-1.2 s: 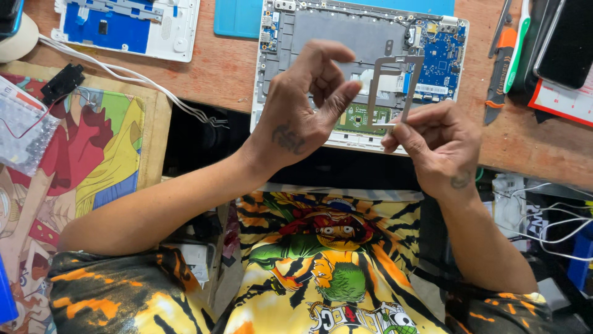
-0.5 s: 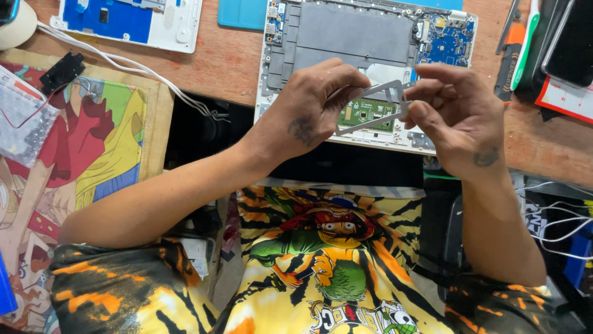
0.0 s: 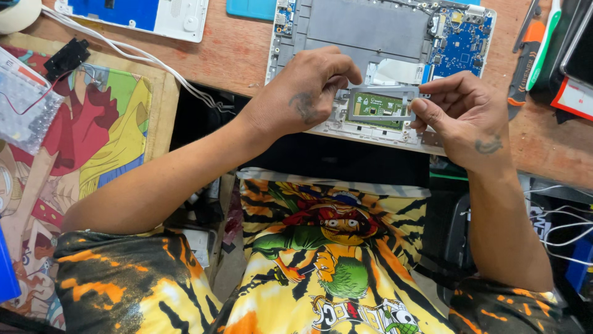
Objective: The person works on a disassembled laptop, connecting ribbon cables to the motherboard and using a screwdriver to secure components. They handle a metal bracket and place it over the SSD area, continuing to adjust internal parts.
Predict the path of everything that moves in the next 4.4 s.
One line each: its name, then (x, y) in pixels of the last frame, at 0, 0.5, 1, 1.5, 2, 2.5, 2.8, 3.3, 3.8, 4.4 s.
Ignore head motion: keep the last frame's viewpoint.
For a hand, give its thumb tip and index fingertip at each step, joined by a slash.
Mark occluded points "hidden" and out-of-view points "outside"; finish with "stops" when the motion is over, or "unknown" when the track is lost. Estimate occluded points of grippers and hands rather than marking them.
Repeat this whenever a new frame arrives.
silver metal frame bracket: (381, 104) (381, 105) (383, 105) (392, 107) (385, 102) (380, 109) (380, 110) (381, 109) (435, 102) (385, 111)
left hand: (336, 82)/(356, 81) (320, 84)/(342, 83) (341, 77)/(348, 82) (375, 96)/(380, 87) (360, 103)/(359, 82) (351, 121)/(353, 87) (352, 127)/(355, 90) (353, 124)/(357, 89) (393, 133)/(391, 91) (367, 73)/(371, 67)
right hand: (416, 102)/(424, 91) (414, 104)/(422, 93) (418, 102)/(425, 90) (424, 93)/(435, 80) (426, 103)/(426, 107) (410, 124)/(418, 118) (408, 127)/(414, 120) (411, 127)/(415, 119) (451, 150)/(474, 102) (410, 110)/(408, 98)

